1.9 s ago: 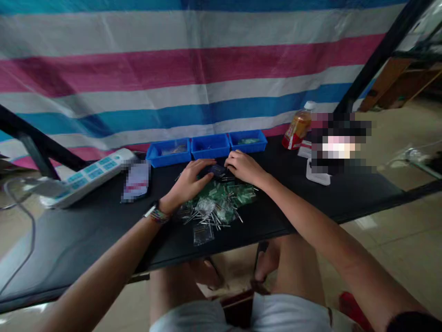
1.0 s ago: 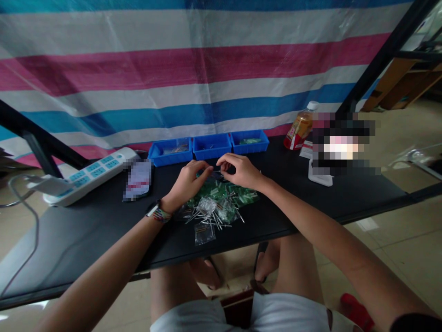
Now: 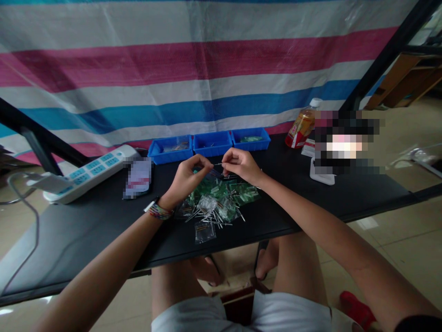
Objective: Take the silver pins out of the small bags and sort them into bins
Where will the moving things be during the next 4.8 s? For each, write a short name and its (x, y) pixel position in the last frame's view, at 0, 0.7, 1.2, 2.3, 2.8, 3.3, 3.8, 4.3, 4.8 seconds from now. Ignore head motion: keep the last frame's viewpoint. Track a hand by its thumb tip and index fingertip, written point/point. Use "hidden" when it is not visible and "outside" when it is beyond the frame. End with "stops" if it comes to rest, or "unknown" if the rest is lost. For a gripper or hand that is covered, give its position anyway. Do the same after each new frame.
left hand: (215, 165)/(210, 168) (206, 166)/(206, 164) (209, 169)/(210, 168) (215, 166)/(212, 171) (211, 163)/(212, 170) (213, 164)/(211, 170) (210, 161)/(208, 166) (202, 160)/(202, 160) (205, 161)/(205, 162)
right hand: (220, 166)/(225, 163) (229, 166)/(224, 167) (230, 173)/(226, 174) (222, 168)/(223, 165) (221, 165)/(226, 163) (222, 165)/(225, 162) (221, 165)/(226, 162) (225, 173)/(223, 173) (224, 169)/(224, 169)

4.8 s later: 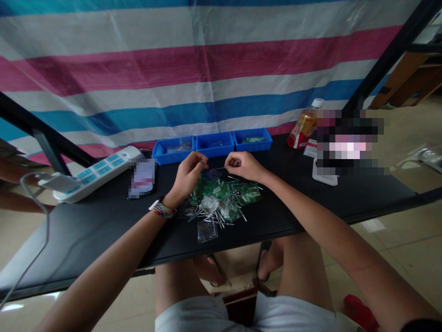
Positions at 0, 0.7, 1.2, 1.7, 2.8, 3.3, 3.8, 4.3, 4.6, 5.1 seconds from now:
silver pin: hidden (218, 164) (220, 153) hidden hidden hidden hidden hidden hidden hidden
left hand: (207, 161)/(207, 162) (213, 165)/(212, 171) (210, 164)/(211, 167) (211, 167)/(213, 166) (219, 168)/(213, 174) (217, 165)/(214, 174) (217, 165)/(213, 169) (212, 163)/(211, 167) (212, 165)/(213, 168) (217, 166)/(217, 173)
right hand: (226, 170)/(226, 169) (220, 166)/(226, 163) (224, 155)/(227, 153) (235, 172)/(231, 173) (221, 167)/(225, 165) (223, 167)/(228, 164) (226, 165)/(230, 163) (232, 168)/(231, 168) (231, 179)/(231, 177) (226, 167)/(229, 164)

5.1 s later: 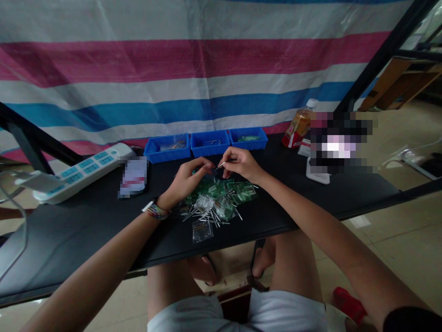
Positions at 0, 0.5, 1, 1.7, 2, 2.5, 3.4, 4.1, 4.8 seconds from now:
small clear plastic bag: (213, 173) (213, 173) (213, 173) (212, 172) (211, 171) (212, 165) (179, 144) (175, 145) (175, 145)
left hand: (213, 165)/(212, 172) (214, 167)/(210, 169) (211, 166)/(205, 164) (206, 176)/(213, 171) (207, 172)/(212, 166) (207, 157)/(206, 175) (183, 151)/(185, 152) (214, 168)/(209, 167) (211, 163)/(206, 164)
right hand: (221, 165)/(225, 163) (217, 163)/(222, 163) (219, 165)/(224, 162) (225, 170)/(216, 169) (216, 174)/(213, 170) (217, 165)/(218, 163) (211, 185)/(211, 179) (218, 162)/(217, 153) (224, 159)/(217, 157)

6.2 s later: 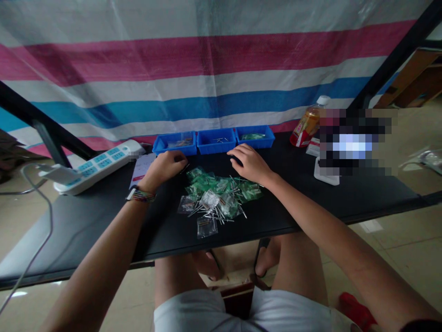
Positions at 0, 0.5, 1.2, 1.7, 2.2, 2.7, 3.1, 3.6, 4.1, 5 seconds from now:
silver pin: hidden hidden (219, 165) (220, 162) (225, 151) hidden hidden hidden hidden hidden
small green bag of pins: hidden hidden hidden hidden hidden (198, 178) (199, 174) (202, 164) (216, 162) (218, 158)
right hand: (232, 161)/(225, 157) (229, 158)/(225, 161) (218, 168)/(224, 164) (221, 160)/(225, 158) (227, 150)/(233, 150) (236, 153)/(231, 151) (233, 158)/(227, 157) (219, 166)/(217, 162) (216, 166)/(218, 164) (225, 165)/(216, 151)

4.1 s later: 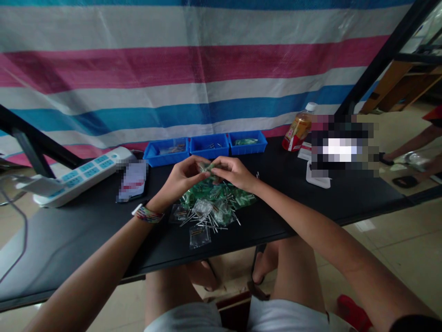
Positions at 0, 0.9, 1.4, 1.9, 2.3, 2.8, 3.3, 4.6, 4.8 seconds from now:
small green bag of pins: (208, 169) (210, 165) (246, 141) (247, 140) (247, 140) (247, 140) (247, 140) hidden hidden
small green bag of pins: hidden hidden hidden (196, 186) (194, 171) (210, 165) (210, 163) (245, 140) (245, 140)
left hand: (213, 175)/(208, 165) (205, 165)/(202, 169) (200, 175)/(201, 174) (203, 184)/(200, 183) (196, 169)/(188, 167) (206, 169)/(196, 172) (206, 166)/(204, 164) (202, 181)/(207, 180) (208, 182)/(210, 184)
right hand: (208, 173)/(210, 171) (217, 171)/(208, 158) (241, 143)/(239, 136) (224, 164)/(218, 152) (220, 167)/(213, 161) (209, 171)/(212, 171) (220, 160)/(211, 150) (214, 184)/(218, 181) (212, 189)/(214, 183)

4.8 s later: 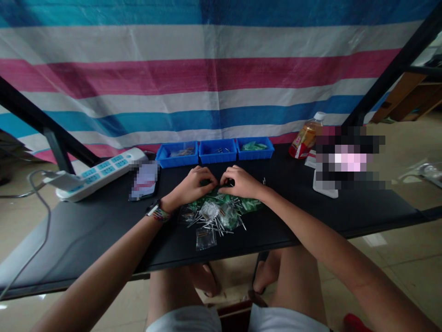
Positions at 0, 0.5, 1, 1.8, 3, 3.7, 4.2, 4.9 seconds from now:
small green bag of pins: (216, 192) (219, 185) (216, 173) (218, 167) (253, 146) stops
left hand: (216, 185)/(218, 187) (219, 194)/(220, 181) (221, 182)/(215, 166) (219, 174)/(213, 170) (212, 181)/(215, 183) (219, 172)/(218, 182) (219, 173)/(215, 180) (219, 174)/(215, 176)
right hand: (220, 192)/(222, 187) (218, 179)/(222, 179) (218, 175)/(223, 169) (222, 167)/(223, 166) (231, 184)/(227, 183) (222, 172)/(225, 171) (221, 176)/(227, 173) (222, 176)/(228, 173)

